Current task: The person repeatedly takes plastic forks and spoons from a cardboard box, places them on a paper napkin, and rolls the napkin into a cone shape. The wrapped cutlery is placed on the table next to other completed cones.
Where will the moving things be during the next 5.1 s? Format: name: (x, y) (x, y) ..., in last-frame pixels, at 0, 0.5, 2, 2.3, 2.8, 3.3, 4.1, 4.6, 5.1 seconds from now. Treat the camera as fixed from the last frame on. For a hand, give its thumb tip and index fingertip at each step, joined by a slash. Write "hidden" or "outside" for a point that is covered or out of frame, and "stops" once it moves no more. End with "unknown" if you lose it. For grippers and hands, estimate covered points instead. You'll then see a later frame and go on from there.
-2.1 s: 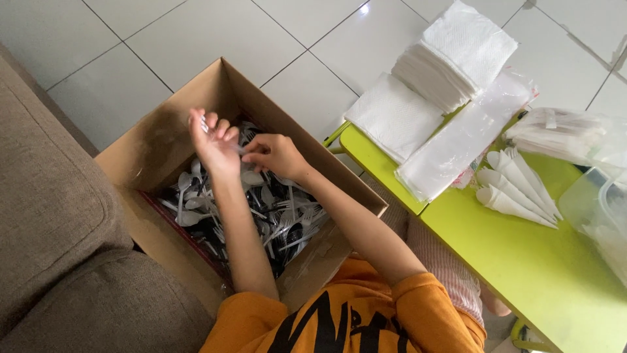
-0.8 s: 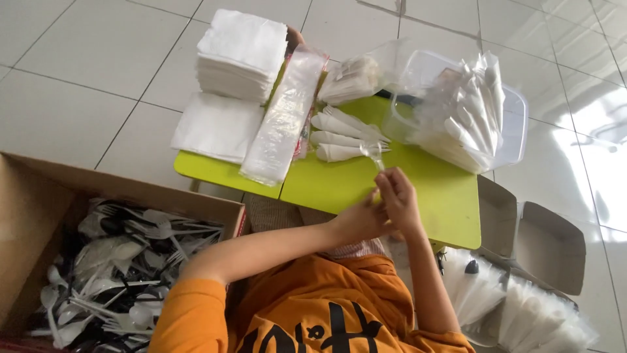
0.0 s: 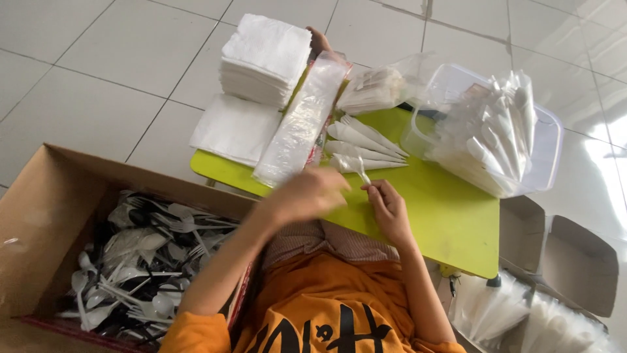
clear plastic fork and spoon: (362, 175) (358, 172) (450, 186) (470, 200) (462, 197) (464, 205) (470, 204) (432, 204) (405, 219)
white paper napkin: (235, 130) (235, 130) (378, 185) (404, 213) (403, 204) (413, 204) (417, 209) (413, 198) (415, 197)
left hand: (343, 202)/(350, 192) (267, 161)/(261, 147) (392, 224)/(395, 224) (410, 258)/(420, 251) (399, 253)/(404, 237) (391, 253)/(408, 232) (397, 248)/(399, 242) (396, 242)/(400, 233) (389, 221)/(398, 218)
right hand: (372, 190)/(363, 190) (371, 190)/(361, 190) (447, 208)/(435, 199) (467, 219)/(454, 211) (455, 220)/(466, 201) (469, 230)/(476, 215) (480, 232)/(480, 216) (445, 225)/(443, 209) (424, 232)/(414, 221)

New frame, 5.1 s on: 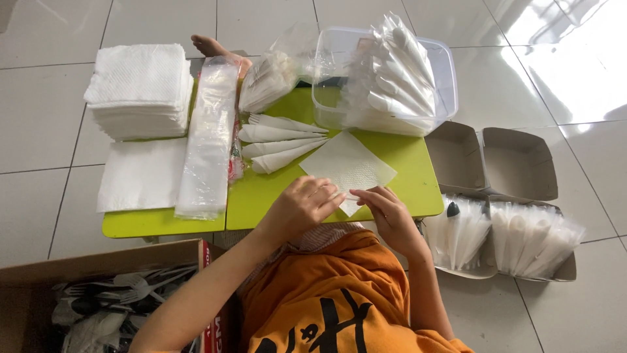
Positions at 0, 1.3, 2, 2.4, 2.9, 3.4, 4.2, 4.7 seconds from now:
left hand: (332, 204)/(339, 198) (331, 206)/(339, 201) (326, 196)/(333, 193) (324, 199)/(330, 197) (316, 200)/(338, 191) stops
right hand: (365, 203)/(353, 196) (375, 204)/(371, 196) (385, 198)/(374, 190) (361, 206)/(370, 192) (344, 221)/(364, 190) (366, 203)/(372, 183) (353, 186)/(348, 180) (345, 200)/(348, 191)

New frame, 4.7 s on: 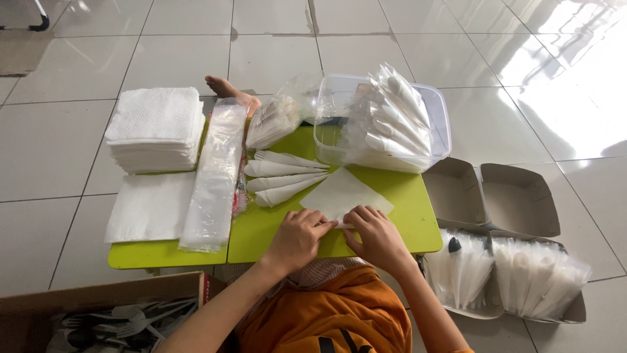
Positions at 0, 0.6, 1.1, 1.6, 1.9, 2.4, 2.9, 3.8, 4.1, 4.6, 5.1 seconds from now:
white paper napkin: (345, 199) (343, 204) (343, 205) (342, 215) (339, 215) (339, 213) (336, 210) (333, 213) (331, 216) (336, 213) (333, 205)
left hand: (317, 233)/(331, 228) (318, 239)/(323, 225) (317, 219)/(315, 213) (314, 252)/(323, 222) (310, 219)/(309, 217) (306, 232)/(311, 217) (312, 230)/(313, 213) (302, 218)/(307, 213) (308, 233)/(308, 218) (307, 215)/(308, 209) (301, 208)/(303, 187)
right hand: (344, 233)/(347, 224) (356, 234)/(348, 225) (360, 226)/(355, 221) (366, 227)/(357, 222) (366, 222)/(361, 219) (368, 218)/(364, 216) (370, 213)/(365, 210) (369, 213)/(364, 208) (364, 213)/(363, 207) (366, 210)/(364, 205) (374, 221)/(368, 210)

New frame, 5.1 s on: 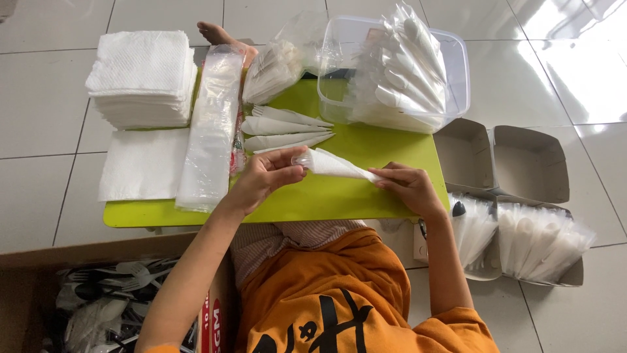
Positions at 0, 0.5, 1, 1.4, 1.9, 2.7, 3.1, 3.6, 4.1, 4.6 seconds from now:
white paper napkin: (336, 167) (330, 169) (322, 178) (305, 160) (301, 158) (296, 160) (289, 170) stops
left hand: (301, 169)/(304, 147) (303, 162)/(297, 170) (290, 178)/(283, 171) (282, 178)/(288, 175) (275, 174)/(284, 174) (254, 166)/(262, 150) (48, 310)/(20, 319) (79, 320)/(78, 319) (48, 330)/(32, 333) (103, 274)/(86, 279)
right hand: (378, 184)/(373, 172) (368, 181)/(366, 175) (355, 172)/(356, 170) (331, 148)/(332, 147) (329, 150)/(328, 146) (325, 152)/(322, 145) (175, 224)/(163, 216) (80, 339)/(86, 338) (169, 287)/(136, 276) (166, 285)/(148, 280)

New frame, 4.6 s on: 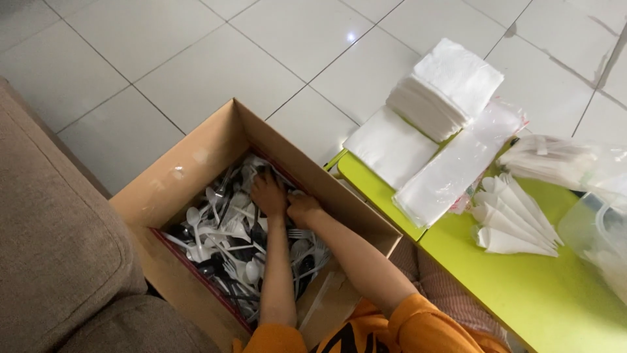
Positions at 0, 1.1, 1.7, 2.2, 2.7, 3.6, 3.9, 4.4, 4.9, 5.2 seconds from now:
black plastic fork and spoon: hidden (227, 164) (246, 188) (240, 186) (258, 173) (253, 163) (248, 168) (246, 172) (317, 173) (466, 147)
left hand: (274, 175)/(265, 168) (224, 158)/(219, 154) (246, 175)/(247, 171) (218, 165)/(245, 152) (235, 169)/(261, 160) (236, 146)/(235, 133) (225, 147)/(223, 133) (202, 154)/(216, 148) (266, 144)/(304, 132) (391, 164)/(394, 151)
right hand: (299, 218)/(289, 202) (266, 191)/(267, 183) (270, 172)/(266, 166) (261, 168)/(250, 164) (272, 159)/(275, 151) (258, 171)/(256, 148) (252, 179)/(247, 150) (254, 178)/(258, 170) (331, 187)/(320, 198) (462, 169)/(447, 160)

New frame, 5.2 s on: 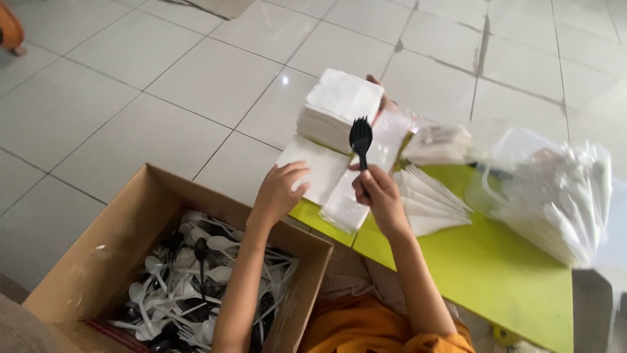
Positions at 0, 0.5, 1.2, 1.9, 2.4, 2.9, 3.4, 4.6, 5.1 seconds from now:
black plastic fork and spoon: (362, 153) (368, 150) (479, 151) (556, 277) (486, 272) (485, 291) (491, 286) (486, 281) (484, 281)
white paper napkin: (312, 167) (310, 169) (342, 149) (486, 263) (499, 260) (493, 261) stops
left hand: (311, 184)/(312, 172) (315, 195)/(314, 191) (355, 170)/(355, 165) (466, 313)/(479, 294) (484, 284)/(497, 279) (470, 289)/(473, 285) (476, 281)/(485, 283) (460, 269)/(469, 272) (453, 270)/(461, 275)
right hand: (365, 172)/(352, 168) (372, 168)/(358, 165) (470, 176)/(456, 164) (554, 303)/(561, 284) (499, 290)/(498, 278) (490, 298)/(490, 291) (505, 303)/(504, 294) (510, 301)/(514, 293) (515, 305)/(516, 296)

